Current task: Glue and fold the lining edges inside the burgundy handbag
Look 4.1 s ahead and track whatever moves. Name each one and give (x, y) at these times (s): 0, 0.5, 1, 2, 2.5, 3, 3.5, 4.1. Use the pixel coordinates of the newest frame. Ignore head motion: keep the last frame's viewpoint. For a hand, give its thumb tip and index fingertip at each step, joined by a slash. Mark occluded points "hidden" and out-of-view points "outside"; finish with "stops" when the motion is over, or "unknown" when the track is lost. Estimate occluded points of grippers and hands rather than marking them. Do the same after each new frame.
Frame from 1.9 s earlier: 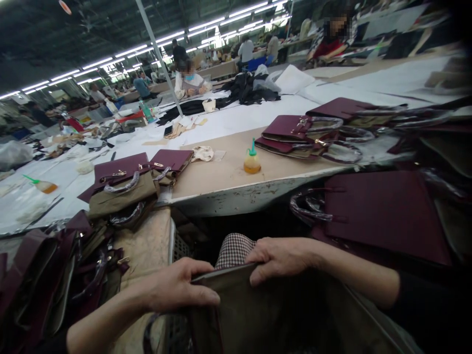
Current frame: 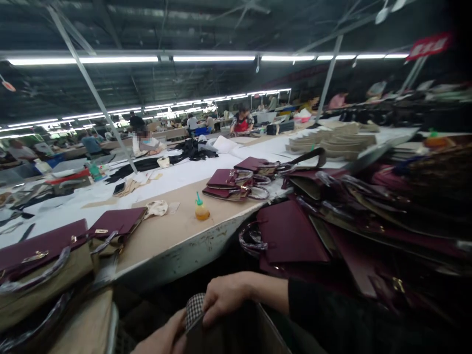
burgundy handbag with olive lining: (232, 332) (249, 321) outside outside outside outside outside outside
right hand: (210, 330)/(208, 325) (239, 324)/(244, 314) (256, 324)/(260, 328) (270, 344)/(274, 352) outside/(324, 349) (346, 346)/outside (327, 323)/(324, 322) (250, 331)/(246, 328)

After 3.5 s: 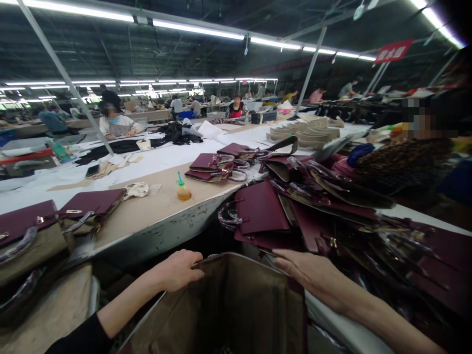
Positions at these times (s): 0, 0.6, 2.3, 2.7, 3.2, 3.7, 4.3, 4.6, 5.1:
burgundy handbag with olive lining: (225, 307) (224, 330) (227, 297) (231, 291) (209, 295) (196, 333) (187, 334) (202, 322) (178, 311)
left hand: (204, 274)/(199, 275) (180, 310)/(189, 294) (173, 322)/(172, 288) unknown
right hand: (275, 260)/(275, 263) (217, 272)/(215, 272) unknown

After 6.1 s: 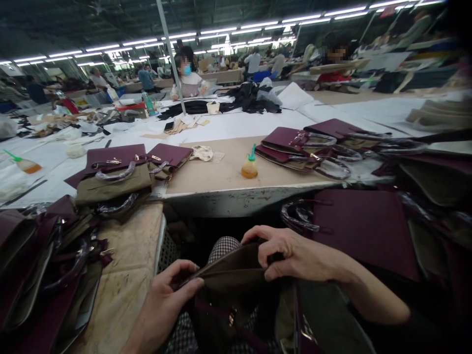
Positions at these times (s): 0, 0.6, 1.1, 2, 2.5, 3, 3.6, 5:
burgundy handbag with olive lining: (247, 307) (252, 302) (252, 301) hidden hidden (283, 329) (269, 313) (282, 284)
left hand: (203, 277)/(201, 273) (208, 274)/(210, 277) (209, 277)/(211, 282) unknown
right hand: (267, 279)/(269, 275) (257, 252)/(265, 252) (254, 249)/(257, 248) unknown

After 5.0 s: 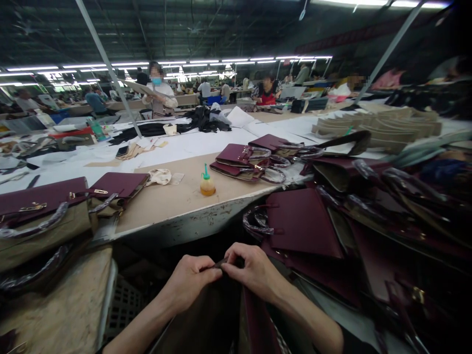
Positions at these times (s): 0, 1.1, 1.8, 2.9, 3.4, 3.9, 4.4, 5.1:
burgundy handbag with olive lining: (232, 317) outside outside outside outside outside outside outside
left hand: (222, 270)/(214, 282) outside (229, 339)/(223, 336) (227, 306)/(219, 304) (228, 309)/(220, 310) (223, 313)/(218, 310) (202, 309)/(191, 309) (187, 339)/(191, 310)
right hand: (226, 266)/(230, 268) outside outside outside/(281, 350) outside (226, 316)/(234, 323) (227, 317)/(229, 323) (209, 325)/(206, 331)

